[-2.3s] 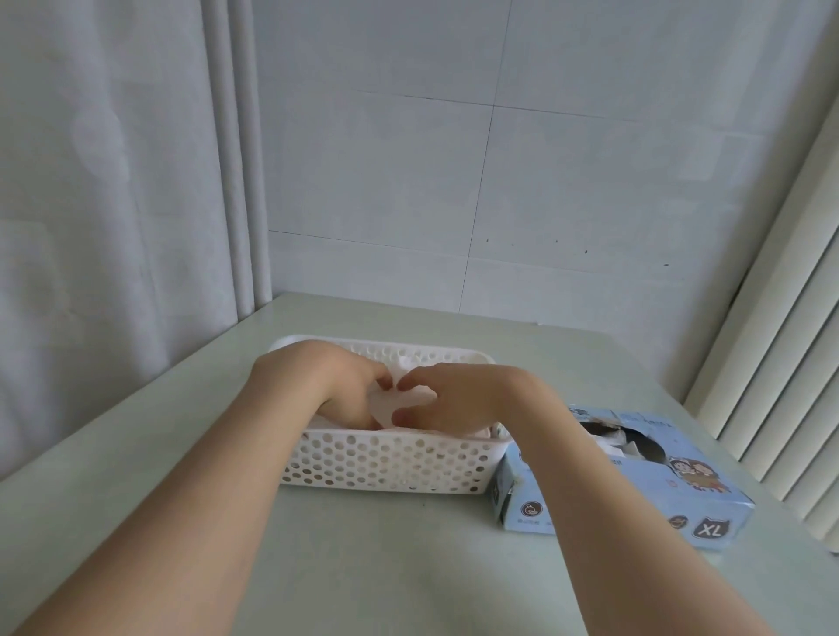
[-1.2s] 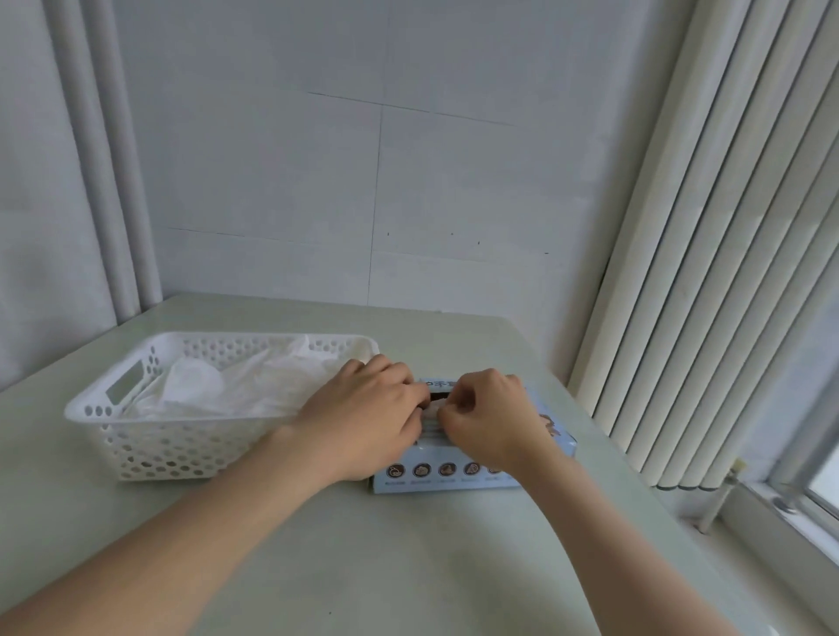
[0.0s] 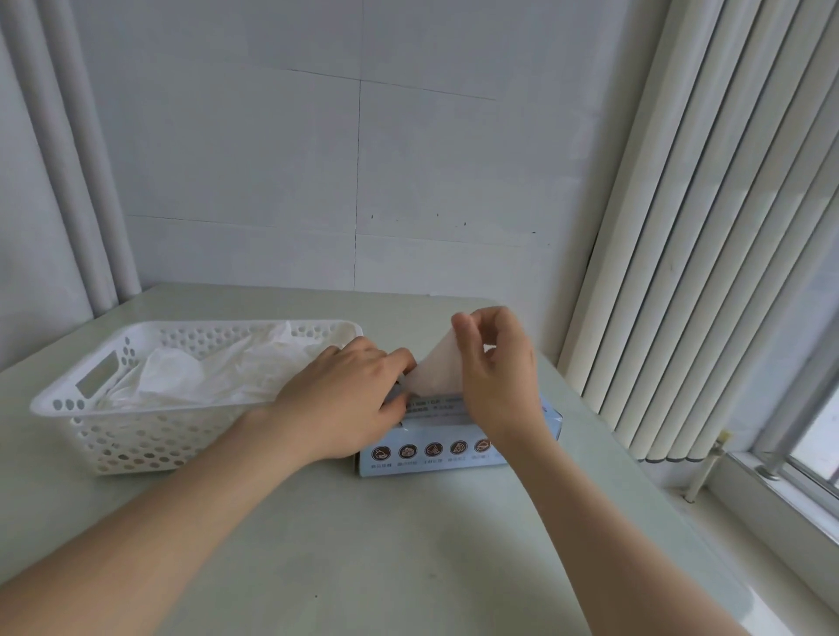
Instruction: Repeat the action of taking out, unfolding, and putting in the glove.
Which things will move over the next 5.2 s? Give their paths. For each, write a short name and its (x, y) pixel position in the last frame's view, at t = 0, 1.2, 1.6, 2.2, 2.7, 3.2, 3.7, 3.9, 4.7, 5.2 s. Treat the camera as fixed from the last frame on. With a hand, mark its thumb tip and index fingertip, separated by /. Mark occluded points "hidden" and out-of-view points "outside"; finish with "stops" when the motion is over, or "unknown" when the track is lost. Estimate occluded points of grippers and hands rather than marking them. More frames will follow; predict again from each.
white disposable glove: (439, 370) (415, 339) (422, 385) (422, 347) (389, 394) (365, 419) (359, 384) (357, 345) (232, 367) (202, 378)
left hand: (410, 384)/(410, 370) (399, 293)/(388, 331) (405, 316)/(409, 337) (398, 314)/(410, 329) (398, 301)/(399, 312) (372, 258)/(380, 299) (385, 290)/(393, 307) (358, 257)/(358, 272) (214, 337)/(144, 339) (228, 355)/(228, 335)
right hand: (460, 317)/(463, 335) (446, 309)/(445, 284) (445, 356)/(450, 281) (484, 352)/(482, 266) (414, 332)/(406, 326) (392, 340)/(413, 345) (389, 340)/(398, 322) (389, 357)/(379, 364) (285, 348)/(304, 320) (243, 385)/(269, 377)

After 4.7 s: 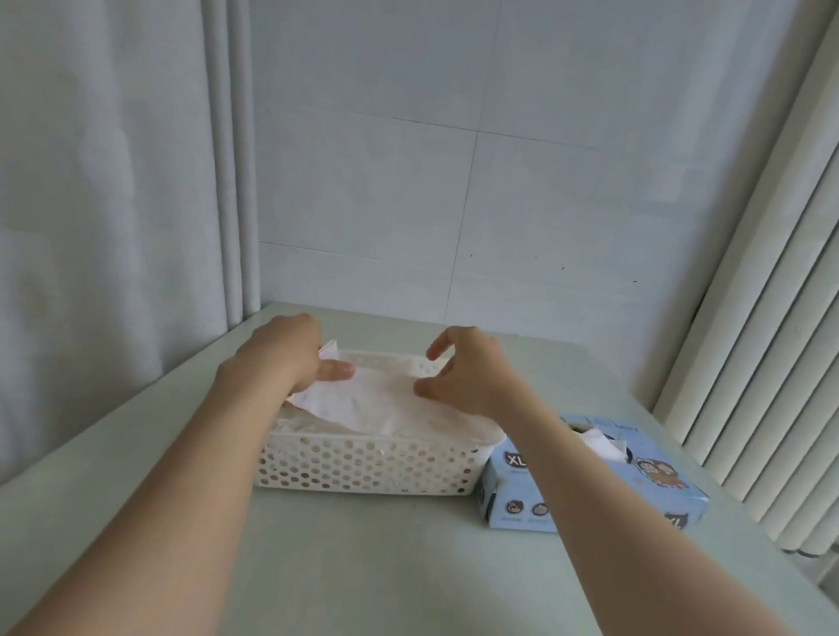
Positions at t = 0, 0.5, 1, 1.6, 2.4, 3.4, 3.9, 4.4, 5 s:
white disposable glove: (378, 400) (359, 410) (410, 407) stops
white disposable glove: (602, 445) (602, 445) (602, 445) (560, 441) (562, 429) (611, 399) (615, 405) (586, 431) (553, 430)
left hand: (355, 368)/(302, 365) (371, 387)/(369, 367) (389, 404)/(361, 396) (533, 426)/(523, 431) (540, 420)/(537, 418) (504, 449)/(577, 425) (639, 423)/(561, 370) (564, 346)/(577, 356) (523, 322)/(538, 334)
right hand: (417, 385)/(433, 359) (389, 419)/(403, 412) (438, 386)/(426, 393) (554, 437)/(567, 440) (580, 400)/(570, 409) (684, 370)/(651, 407) (702, 354)/(656, 375) (639, 371)/(608, 393) (587, 392)/(567, 383)

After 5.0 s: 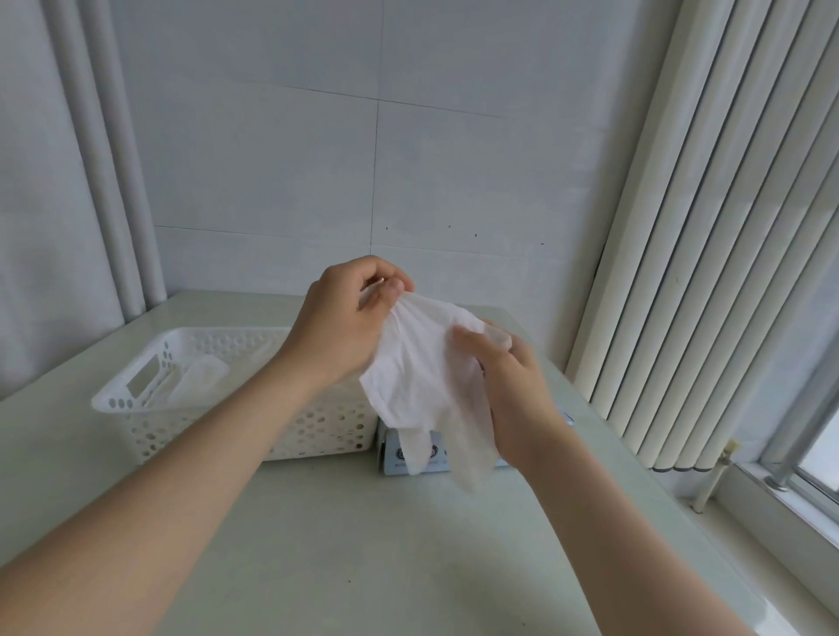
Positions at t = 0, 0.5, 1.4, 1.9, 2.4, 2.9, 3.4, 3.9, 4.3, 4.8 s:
white disposable glove: (430, 378) (377, 355) (261, 370) (289, 374) (266, 368) stops
white disposable glove: hidden hidden (475, 388) (475, 388) (455, 389) (437, 390) (452, 382) (466, 363) (474, 363) (449, 352)
left hand: (393, 279)/(409, 290) (330, 278)/(335, 290) (249, 367)/(270, 339) (276, 398)/(290, 374) (398, 343)/(399, 354) (450, 423)/(420, 400) (440, 407)/(423, 396) (438, 406)/(420, 397) (446, 407)/(429, 377) (420, 312)/(427, 331)
right hand: (458, 339)/(442, 333) (416, 302)/(415, 303) (300, 364)/(283, 340) (298, 389)/(301, 361) (434, 352)/(403, 358) (450, 370)/(443, 385) (461, 353)/(457, 356) (506, 315)/(495, 336) (519, 297)/(492, 320) (480, 328)/(465, 365)

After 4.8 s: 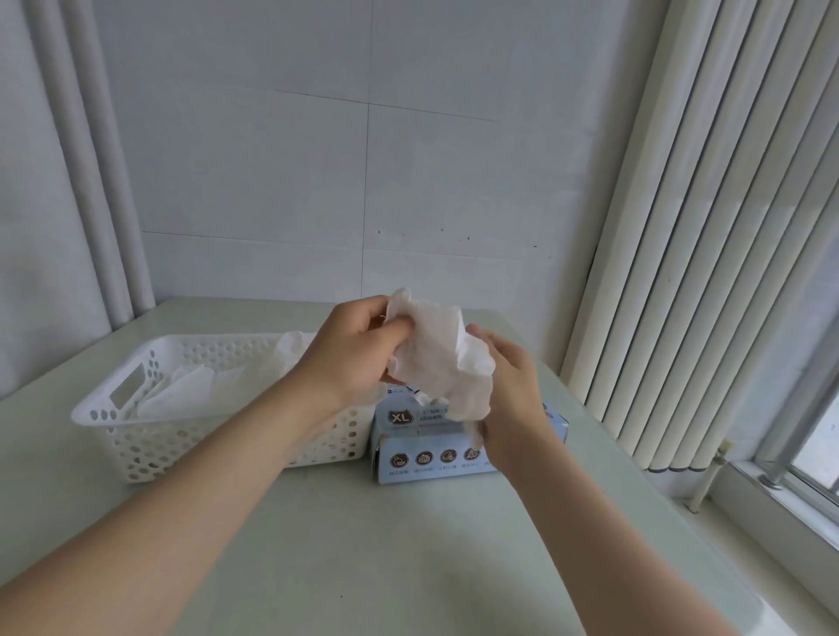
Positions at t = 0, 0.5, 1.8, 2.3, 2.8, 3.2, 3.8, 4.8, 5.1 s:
white disposable glove: (442, 357) (400, 400) (371, 422) (379, 414) (385, 375) (354, 345) (274, 376) (266, 382) (256, 384)
left hand: (412, 317)/(419, 336) (412, 311)/(394, 352) (426, 318)/(412, 326) (428, 315)/(417, 323) (349, 263)/(342, 285) (290, 261)/(276, 280) (150, 361)/(154, 309) (284, 398)/(294, 360) (288, 339)/(277, 354)
right hand: (473, 332)/(458, 369) (415, 350)/(427, 331) (380, 363)/(411, 348) (407, 353)/(397, 350) (421, 374)/(440, 396) (399, 328)/(396, 342) (355, 335)/(343, 313) (292, 402)/(299, 360) (404, 331)/(363, 340)

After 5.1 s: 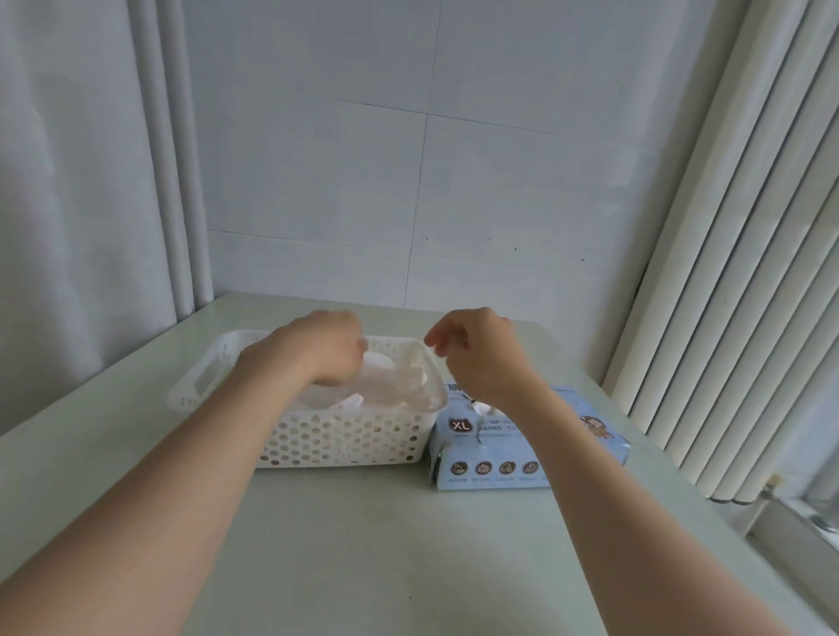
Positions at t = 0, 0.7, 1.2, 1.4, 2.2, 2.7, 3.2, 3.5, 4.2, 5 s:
white disposable glove: (482, 409) (513, 405) (529, 387) (526, 392) (599, 362) (539, 382) (479, 419) (465, 428) (467, 386) (335, 371)
left hand: (356, 341)/(343, 355) (482, 406)/(461, 410) (492, 388)/(477, 391) (480, 373)/(472, 369) (463, 400)/(491, 394) (489, 323)/(492, 326) (463, 332)/(460, 339) (469, 347)/(457, 350) (447, 303)/(426, 320) (291, 328)/(257, 345)
right hand: (467, 341)/(428, 347) (490, 400)/(481, 400) (505, 358)/(494, 369) (509, 357)/(504, 384) (616, 317)/(590, 321) (541, 358)/(531, 370) (484, 374)/(477, 400) (472, 406)/(454, 382) (509, 362)/(520, 372) (389, 335)/(405, 340)

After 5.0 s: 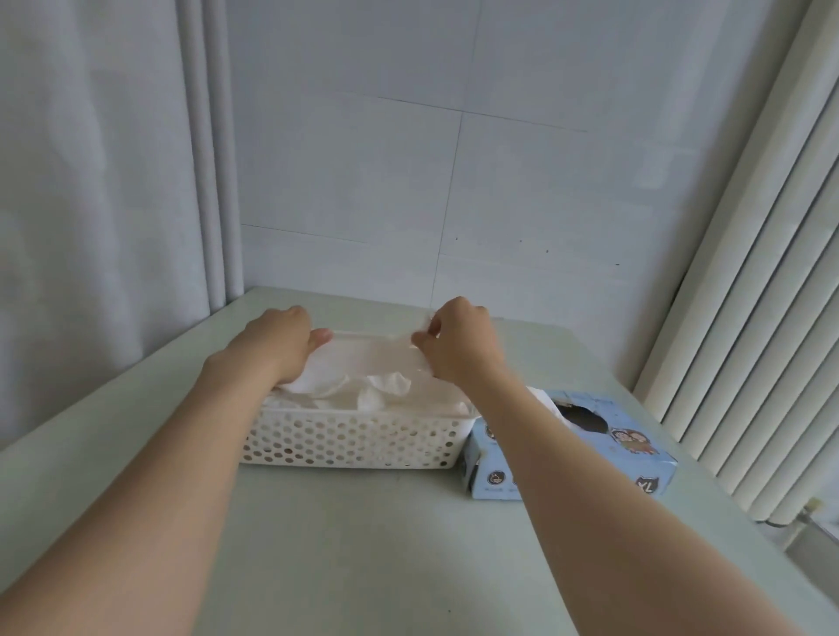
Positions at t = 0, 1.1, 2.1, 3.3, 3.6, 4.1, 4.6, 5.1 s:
white disposable glove: (544, 401) (544, 401) (516, 404) (580, 376) (560, 395) (541, 397) (498, 411) (502, 428)
left hand: (324, 325)/(291, 341) (382, 409)/(372, 391) (512, 402)/(507, 388) (514, 401)/(509, 405) (566, 339)/(514, 385) (531, 329)/(530, 345) (497, 300)/(483, 322) (530, 327)/(509, 336)
right hand: (422, 337)/(438, 342) (384, 392)/(384, 400) (519, 391)/(519, 396) (650, 318)/(613, 338) (617, 328)/(604, 376) (584, 343)/(571, 382) (523, 370)/(508, 357) (526, 391)/(524, 351)

